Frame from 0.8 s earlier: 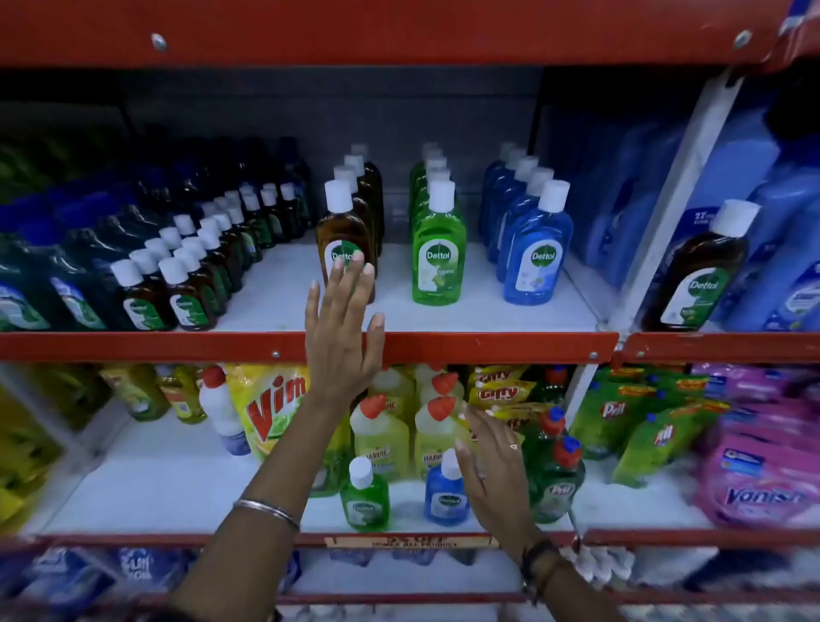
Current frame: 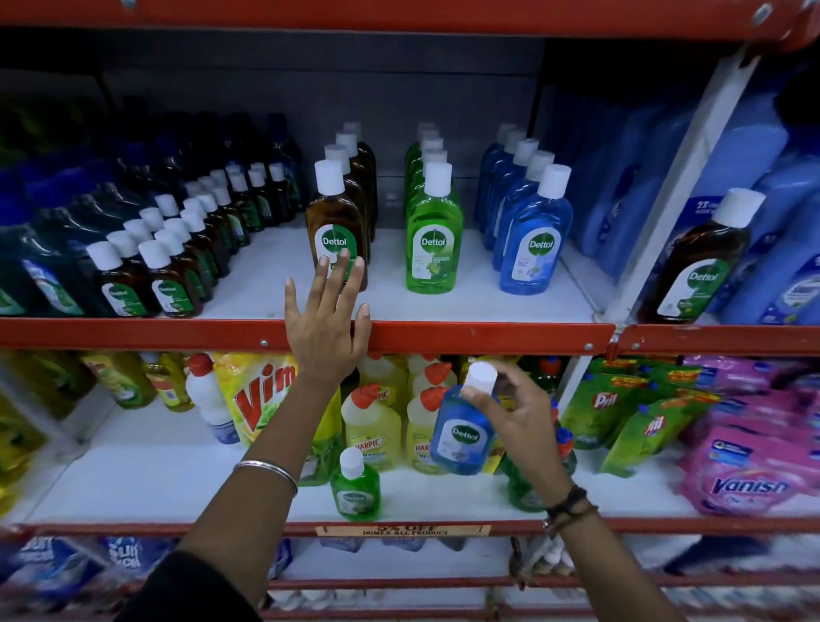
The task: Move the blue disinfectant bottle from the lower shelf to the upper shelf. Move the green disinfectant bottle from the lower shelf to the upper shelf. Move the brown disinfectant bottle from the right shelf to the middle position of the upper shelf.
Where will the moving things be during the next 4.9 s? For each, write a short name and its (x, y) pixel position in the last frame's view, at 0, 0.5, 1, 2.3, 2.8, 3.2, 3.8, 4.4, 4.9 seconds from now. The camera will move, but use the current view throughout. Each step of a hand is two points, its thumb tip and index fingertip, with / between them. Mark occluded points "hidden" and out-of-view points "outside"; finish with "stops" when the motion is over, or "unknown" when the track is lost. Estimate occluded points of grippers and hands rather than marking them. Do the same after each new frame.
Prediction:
blue Dettol disinfectant bottle: (463, 427) (556, 257) (545, 262) stops
green Dettol disinfectant bottle: (355, 489) (355, 489) (355, 489) (401, 435) (465, 252) (440, 262) stops
brown Dettol disinfectant bottle: (697, 267) (697, 267) (697, 267) (697, 267) (697, 267) (697, 267) (697, 267) (702, 272) (658, 262)
left hand: (363, 299)/(354, 256) (361, 301)/(353, 256) (359, 297)/(351, 252) (359, 298)/(352, 257) (359, 297)/(352, 255) (359, 296)/(352, 256) (359, 300)/(350, 260) (358, 301)/(348, 261) (337, 302)/(326, 260)
right hand: (464, 388)/(472, 367) (586, 181)/(596, 173) (554, 199)/(569, 188) (395, 409)/(402, 376) (485, 172)/(494, 153) (440, 203)/(451, 184) (699, 171)/(701, 152) (718, 212)/(743, 202) (683, 145)/(739, 150)

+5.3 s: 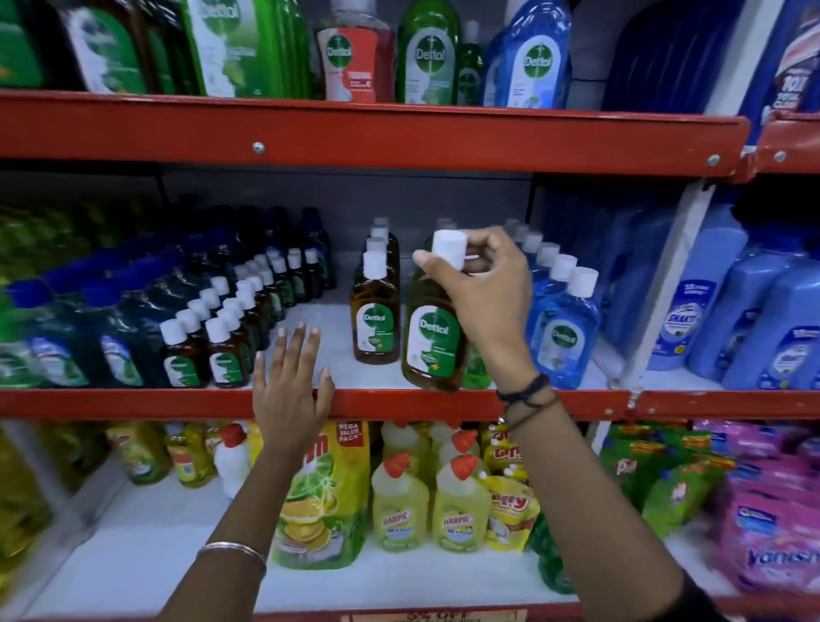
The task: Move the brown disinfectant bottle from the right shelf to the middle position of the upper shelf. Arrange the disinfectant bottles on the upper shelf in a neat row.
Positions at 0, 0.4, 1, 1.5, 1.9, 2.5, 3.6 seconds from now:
green Dettol disinfectant bottle: (475, 359) (475, 359) (475, 359) (475, 359) (472, 336) stops
brown Dettol disinfectant bottle: (436, 323) (374, 334) stops
left hand: (323, 367)/(312, 331) (321, 362)/(315, 332) (333, 319)/(344, 300) (337, 332)/(343, 308) (439, 314)/(444, 305) (440, 322)/(447, 308) (547, 315)/(550, 314)
right hand: (418, 251)/(450, 246) (351, 278)/(374, 271) (402, 322)/(402, 314) (435, 335)/(432, 316) (514, 336)/(508, 314) (537, 327)/(511, 314) (630, 327)/(592, 316)

